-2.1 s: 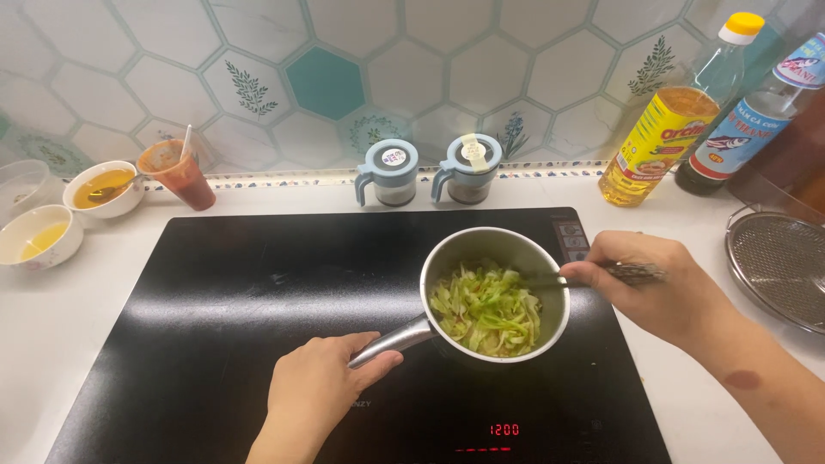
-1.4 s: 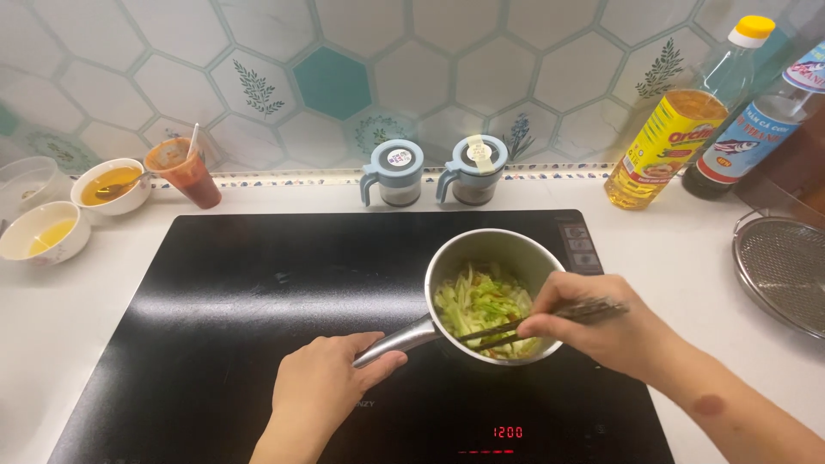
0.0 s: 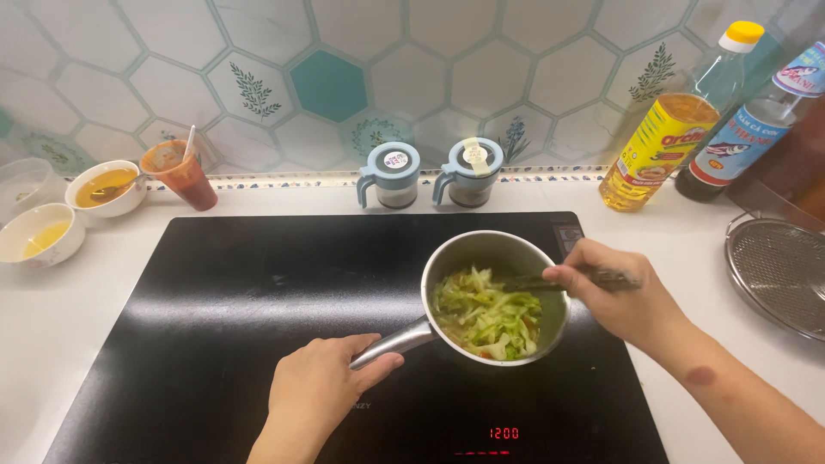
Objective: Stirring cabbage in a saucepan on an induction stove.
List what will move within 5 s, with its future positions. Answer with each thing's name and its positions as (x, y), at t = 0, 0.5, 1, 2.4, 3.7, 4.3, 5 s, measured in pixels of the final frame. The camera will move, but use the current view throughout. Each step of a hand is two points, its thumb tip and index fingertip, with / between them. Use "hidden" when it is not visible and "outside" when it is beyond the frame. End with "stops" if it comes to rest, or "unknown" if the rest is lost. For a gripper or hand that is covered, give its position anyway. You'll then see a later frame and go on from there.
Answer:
pair of dark chopsticks: (570, 282) (556, 311) (574, 297) (571, 274) (574, 292) (588, 297) (541, 313)
right hand: (556, 276)/(559, 278) (551, 294)/(552, 300) (557, 278)/(574, 292) (571, 262)/(572, 266) (562, 273)/(566, 283) (554, 277)/(587, 295) (535, 324)/(543, 315)

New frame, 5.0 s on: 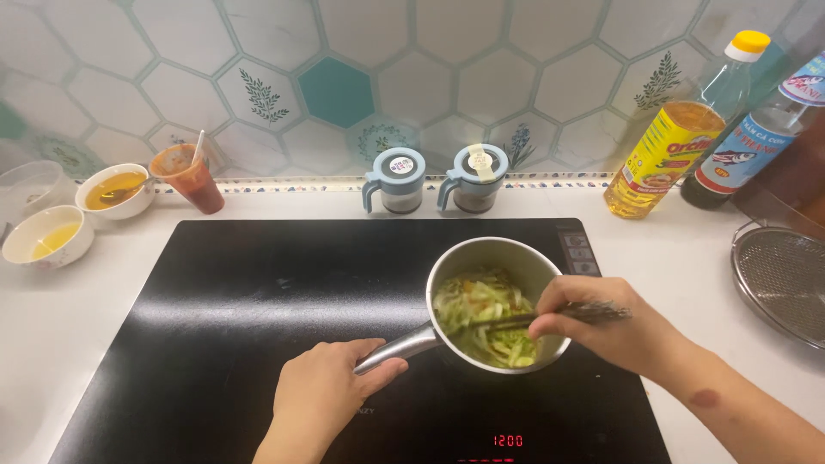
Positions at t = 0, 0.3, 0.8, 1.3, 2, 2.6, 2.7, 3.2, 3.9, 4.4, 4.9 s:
pair of dark chopsticks: (544, 320) (575, 273) (556, 326) (564, 287) (585, 276) (555, 323) (579, 289) (596, 322) (570, 318) (531, 328) (541, 300)
right hand: (538, 331)/(546, 321) (565, 278)/(571, 272) (542, 317)/(549, 318) (545, 285)/(549, 284) (568, 271)/(571, 270) (545, 321)/(552, 311) (576, 290)/(581, 287) (585, 316)/(591, 310) (539, 281)/(558, 312) (517, 331)/(528, 329) (542, 299)/(542, 301)

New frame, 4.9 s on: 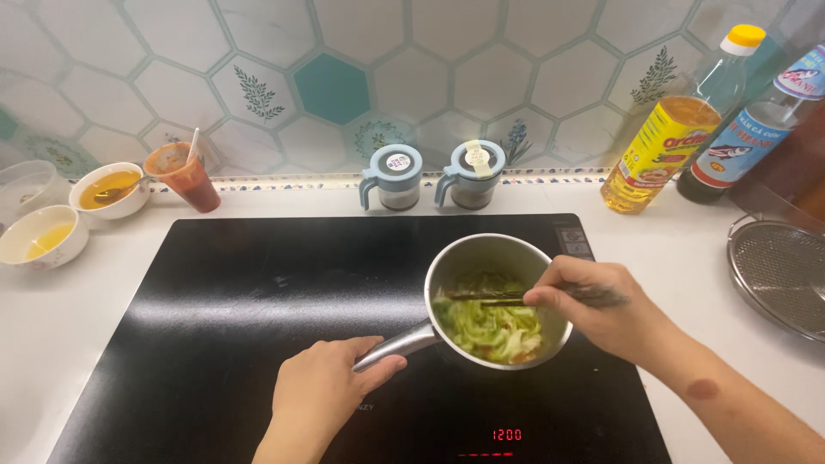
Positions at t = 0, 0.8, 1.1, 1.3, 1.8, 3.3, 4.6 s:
pair of dark chopsticks: (535, 298) (574, 304) (563, 311) (599, 276) (575, 319) (584, 257) (556, 316)
right hand: (535, 297)/(536, 298) (561, 293)/(564, 303) (550, 304)/(566, 309) (581, 271)/(586, 273) (549, 309)/(566, 312) (565, 251)/(571, 255) (538, 307)/(547, 305)

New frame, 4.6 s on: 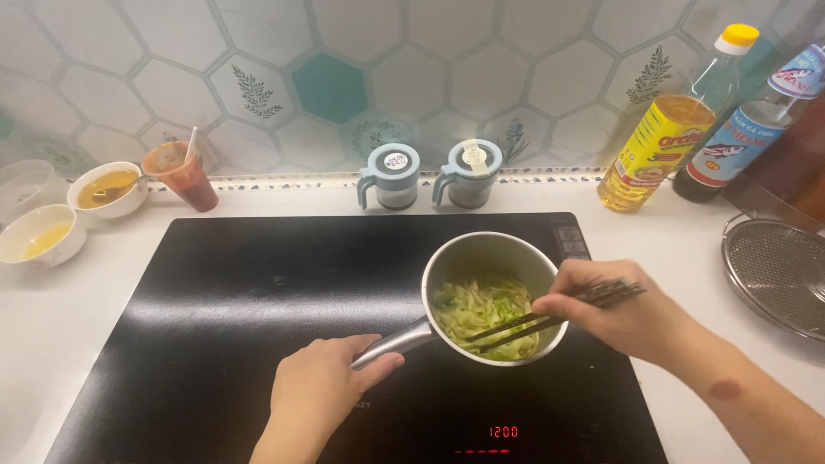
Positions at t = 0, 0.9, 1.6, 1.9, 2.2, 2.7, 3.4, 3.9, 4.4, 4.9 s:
pair of dark chopsticks: (557, 314) (566, 301) (565, 299) (547, 325) (580, 271) (566, 272) (531, 299) (542, 304) (576, 271) (578, 301)
right hand: (538, 306)/(548, 303) (546, 302)/(559, 295) (554, 264)/(559, 285) (536, 322)/(538, 317) (571, 264)/(570, 268) (558, 257)/(556, 261) (527, 296)/(528, 298) (532, 297)/(534, 300) (569, 258)/(567, 264) (575, 277)/(573, 288)

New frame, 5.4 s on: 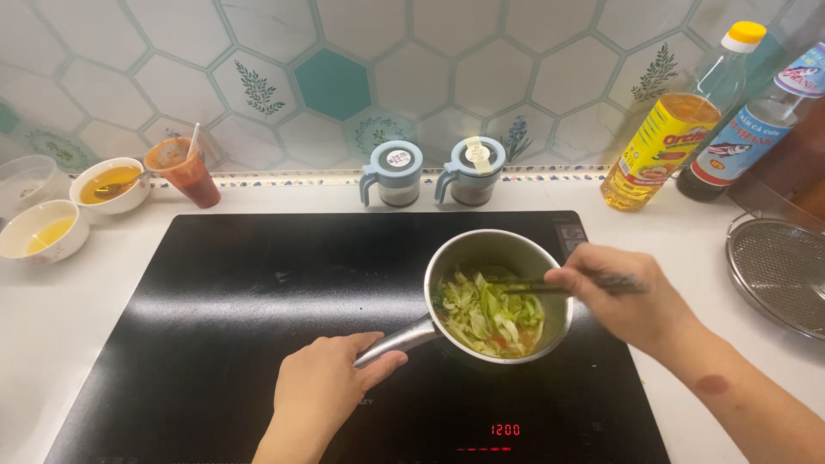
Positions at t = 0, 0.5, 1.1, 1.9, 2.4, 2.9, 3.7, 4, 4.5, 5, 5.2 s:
pair of dark chopsticks: (565, 285) (570, 290) (526, 308) (583, 283) (561, 313) (563, 306) (528, 288) (537, 294) (557, 273) (581, 295) (599, 284)
right hand: (555, 279)/(562, 279) (540, 270)/(568, 281) (517, 303)/(518, 305) (563, 253)/(576, 271) (556, 289)/(558, 306) (549, 290)/(553, 298) (517, 280)/(526, 286) (541, 261)/(532, 280) (540, 273)/(539, 273) (565, 290)/(582, 291) (579, 274)/(595, 280)

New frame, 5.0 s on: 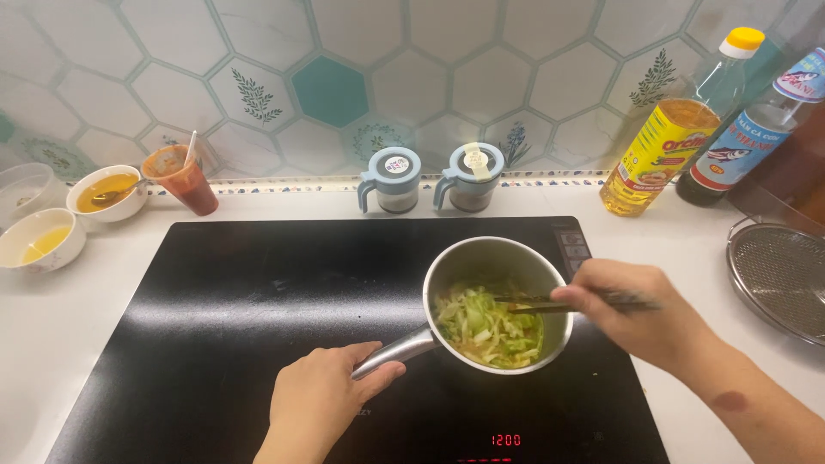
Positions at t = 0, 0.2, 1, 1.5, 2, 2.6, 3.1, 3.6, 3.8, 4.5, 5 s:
pair of dark chopsticks: (577, 303) (594, 292) (601, 300) (575, 321) (551, 291) (529, 313) (583, 309) (605, 294) (565, 327) (578, 293) (603, 274)
left hand: (400, 369)/(378, 348) (400, 371)/(377, 350) (400, 371)/(375, 353) (399, 370)/(378, 350) (397, 370)/(376, 350) (395, 375)/(376, 360) (395, 372)/(374, 352) (397, 375)/(372, 355) (397, 380)/(373, 342) (491, 457)/(478, 458) (490, 453)/(474, 456)
right hand: (561, 298)/(578, 298) (575, 281)/(591, 287) (581, 275)/(598, 294) (563, 304)/(571, 316) (544, 279)/(544, 285) (525, 296)/(522, 308) (558, 298)/(577, 303) (583, 261)/(598, 283) (550, 298)/(558, 323) (559, 263)/(563, 284) (599, 249)/(596, 268)

